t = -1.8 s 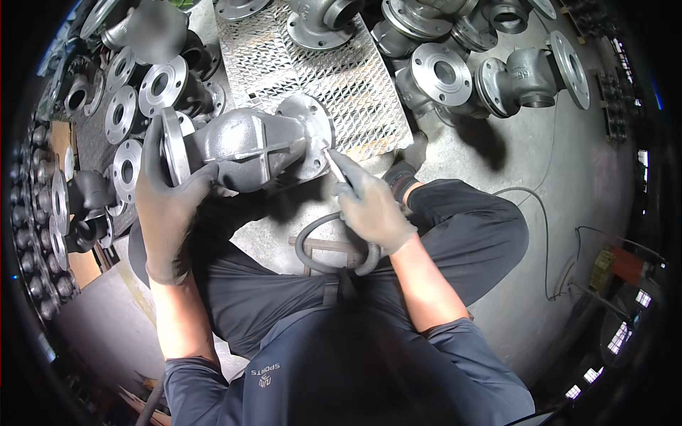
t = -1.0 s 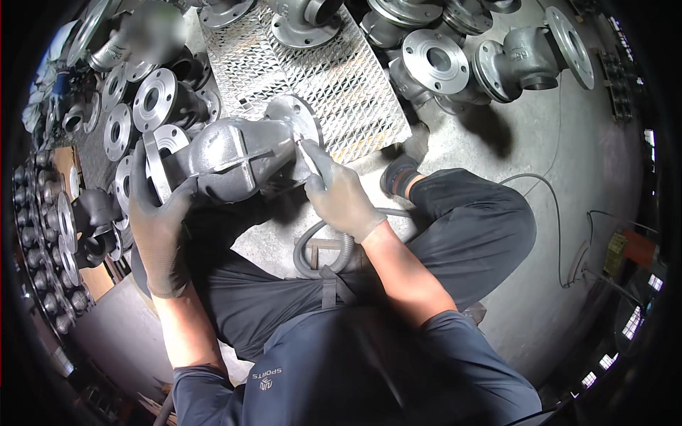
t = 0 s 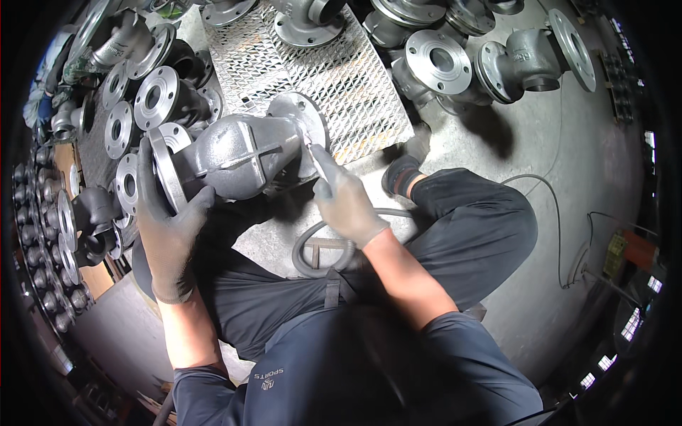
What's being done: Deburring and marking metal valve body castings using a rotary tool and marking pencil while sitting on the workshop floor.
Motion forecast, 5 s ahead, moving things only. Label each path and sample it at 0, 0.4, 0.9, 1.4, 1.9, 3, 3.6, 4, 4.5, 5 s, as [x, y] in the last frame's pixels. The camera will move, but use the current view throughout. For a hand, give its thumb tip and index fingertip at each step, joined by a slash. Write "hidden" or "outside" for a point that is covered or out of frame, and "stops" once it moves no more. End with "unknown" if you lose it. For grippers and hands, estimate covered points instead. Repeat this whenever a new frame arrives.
rotary grinder with hose: [319, 165] [312, 163] [304, 158] [312, 138] [299, 140] [292, 168] [312, 157] [332, 147] [276, 197] [233, 198]
left hand: [204, 190]/[150, 139] [217, 201]/[155, 139] [207, 212]/[160, 157] [201, 215]/[160, 164] [202, 218]/[163, 162] [192, 203]/[147, 142] [212, 185]/[153, 134] [230, 220]/[161, 150] [220, 221]/[150, 163] [228, 220]/[156, 160]
right hand: [321, 184]/[317, 151] [311, 186]/[316, 148] [315, 177]/[296, 135] [315, 148]/[289, 117] [316, 157]/[286, 126] [305, 187]/[279, 148] [320, 173]/[301, 133] [342, 166]/[328, 130] [294, 214]/[265, 175] [255, 223]/[233, 177]

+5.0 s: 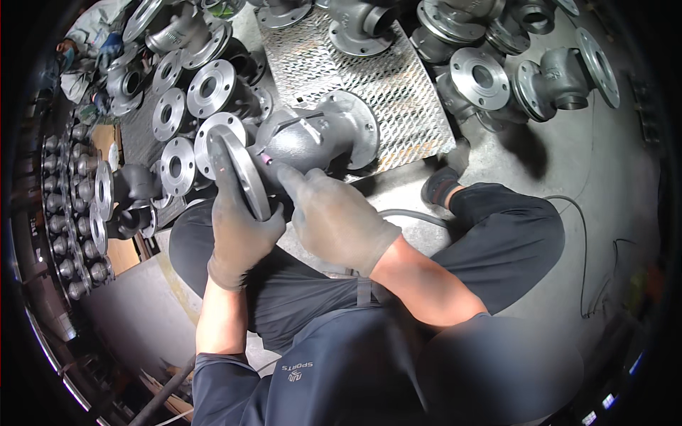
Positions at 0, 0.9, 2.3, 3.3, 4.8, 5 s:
flanged metal valve body casting: [296, 147] [319, 134] [374, 110] [320, 142] [334, 138] [333, 138]
rotary grinder with hose: [288, 183] [442, 163] [451, 79] [417, 134] [392, 149] [391, 150]
left hand: [278, 205]/[215, 139] [285, 182]/[267, 101] [322, 146]/[299, 139] [294, 188]/[231, 132] [312, 187]/[243, 120] [313, 188]/[244, 119]
right hand: [306, 209]/[290, 164] [443, 180]/[442, 148] [436, 83]/[445, 89] [410, 139]/[417, 121] [392, 158]/[393, 133] [393, 158]/[394, 130]

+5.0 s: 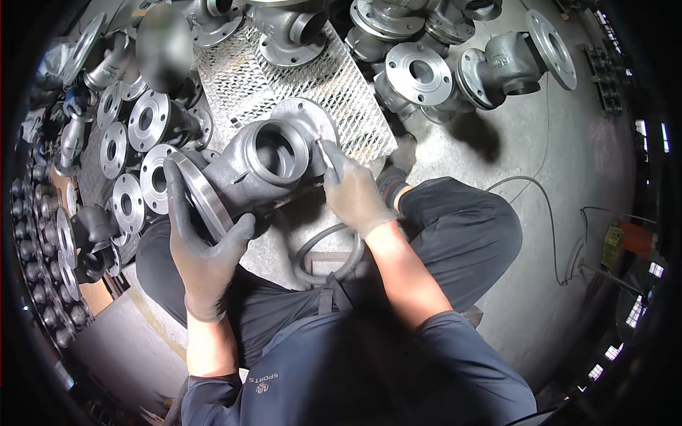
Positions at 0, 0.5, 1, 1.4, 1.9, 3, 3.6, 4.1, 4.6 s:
flanged metal valve body casting: [259, 167] [258, 163] [260, 164] [258, 167] [258, 166] [253, 171] [253, 181] [254, 155] [253, 157]
rotary grinder with hose: [327, 162] [330, 165] [346, 165] [320, 178] [265, 199] [288, 213] [306, 198] [355, 180] [334, 169]
left hand: [246, 221]/[171, 161] [262, 232]/[184, 160] [261, 235]/[197, 171] [252, 238]/[187, 175] [255, 234]/[196, 178] [245, 226]/[166, 167] [248, 232]/[173, 166] [245, 185]/[173, 134] [252, 226]/[184, 162]
right hand: [330, 171]/[329, 141] [335, 175]/[331, 147] [349, 181]/[349, 151] [327, 195]/[319, 156] [278, 220]/[257, 180] [302, 236]/[281, 198] [326, 213]/[296, 180] [358, 197]/[354, 170] [337, 184]/[334, 156]

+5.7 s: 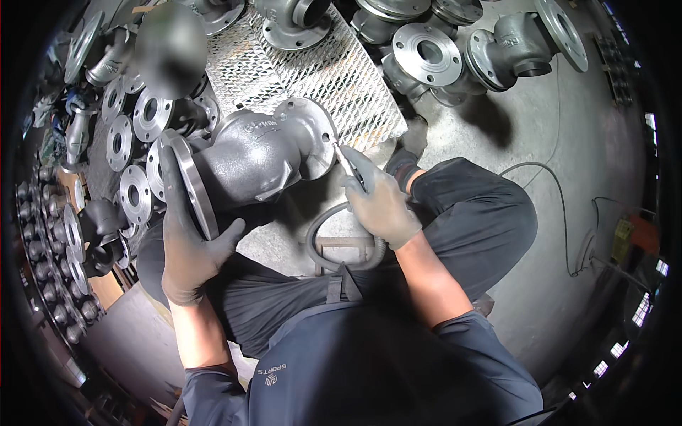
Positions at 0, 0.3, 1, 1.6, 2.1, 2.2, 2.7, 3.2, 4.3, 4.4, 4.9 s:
flanged metal valve body casting: [252, 158] [249, 154] [246, 136] [244, 131] [239, 134] [233, 137] [233, 142] [234, 144] [235, 143] [236, 143] [226, 138]
rotary grinder with hose: [347, 165] [330, 169] [315, 151] [304, 144] [317, 147] [319, 143] [287, 156] [307, 143] [261, 167] [252, 176] [277, 162]
left hand: [237, 222]/[170, 147] [234, 216]/[171, 142] [230, 167]/[164, 113] [213, 157]/[156, 115] [233, 183]/[161, 120] [226, 189]/[154, 126] [234, 197]/[166, 131] [234, 196]/[154, 129] [228, 191]/[150, 127] [233, 193]/[158, 130] [180, 150]/[148, 136]
right hand: [348, 181]/[347, 150] [332, 182]/[326, 147] [316, 166]/[316, 136] [306, 157]/[305, 125] [320, 156]/[314, 125] [324, 156]/[317, 126] [296, 171]/[278, 132] [319, 163]/[305, 124] [269, 187]/[242, 147] [270, 194]/[242, 156] [287, 179]/[270, 142]

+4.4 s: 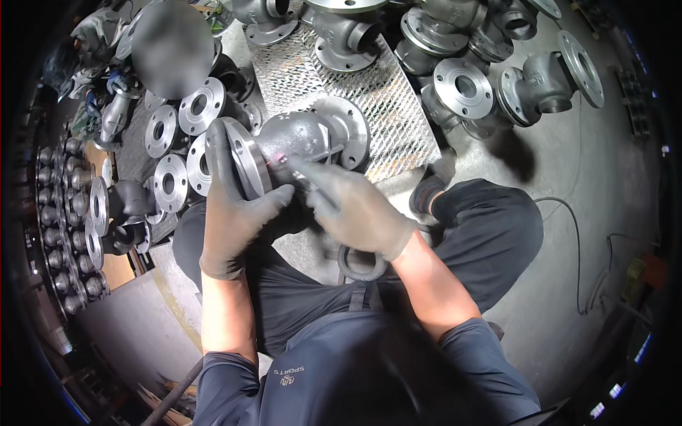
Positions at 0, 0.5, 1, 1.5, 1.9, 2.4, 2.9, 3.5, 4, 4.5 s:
flanged metal valve body casting: [294, 147] [284, 141] [282, 141] [284, 138] [291, 137] [286, 163] [284, 165] [282, 162] [278, 151] [275, 150]
rotary grinder with hose: [304, 180] [326, 171] [309, 184] [318, 177] [361, 159] [374, 183] [354, 170] [360, 172] [347, 170] [302, 183]
left hand: [284, 192]/[218, 122] [244, 143]/[206, 126] [238, 146]/[211, 132] [243, 141]/[215, 128] [297, 202]/[238, 124] [261, 180]/[209, 137] [259, 188]/[206, 148] [258, 176]/[203, 141] [227, 138]/[203, 130] [220, 149]/[210, 118]
right hand: [318, 199]/[297, 161] [334, 188]/[323, 152] [318, 198]/[315, 153] [315, 199]/[316, 157] [357, 177]/[364, 144] [374, 194]/[374, 165] [358, 176]/[353, 154] [364, 179]/[350, 160] [352, 185]/[348, 155] [311, 202]/[301, 166]

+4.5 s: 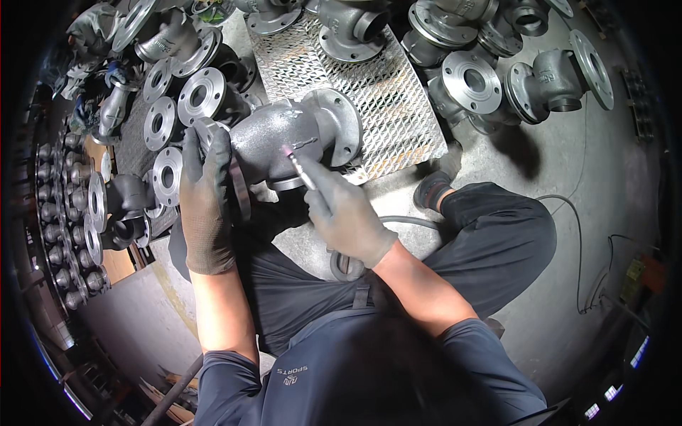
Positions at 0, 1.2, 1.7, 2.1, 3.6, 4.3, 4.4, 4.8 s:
flanged metal valve body casting: [277, 143] [280, 140] [287, 135] [284, 130] [119, 206] [122, 165] [115, 159] [114, 150]
rotary grinder with hose: [305, 177] [298, 160] [419, 143] [413, 144] [486, 78] [478, 38] [483, 41] [498, 51]
flanged metal valve body casting: [125, 198] [125, 198] [125, 198] [125, 198] [125, 198] [125, 198] [125, 198] [80, 256]
left hand: [218, 142]/[207, 109] [232, 151]/[219, 128] [242, 135]/[218, 116] [243, 131]/[204, 106] [126, 207]/[101, 210] [124, 161]/[108, 159] [116, 152]/[95, 151] [118, 228]/[96, 233]
right hand: [314, 197]/[304, 159] [302, 180]/[283, 136] [417, 158]/[417, 125] [412, 160]/[414, 132] [425, 111]/[434, 96] [437, 107]/[440, 84] [432, 100]/[430, 76] [434, 110]/[440, 75]

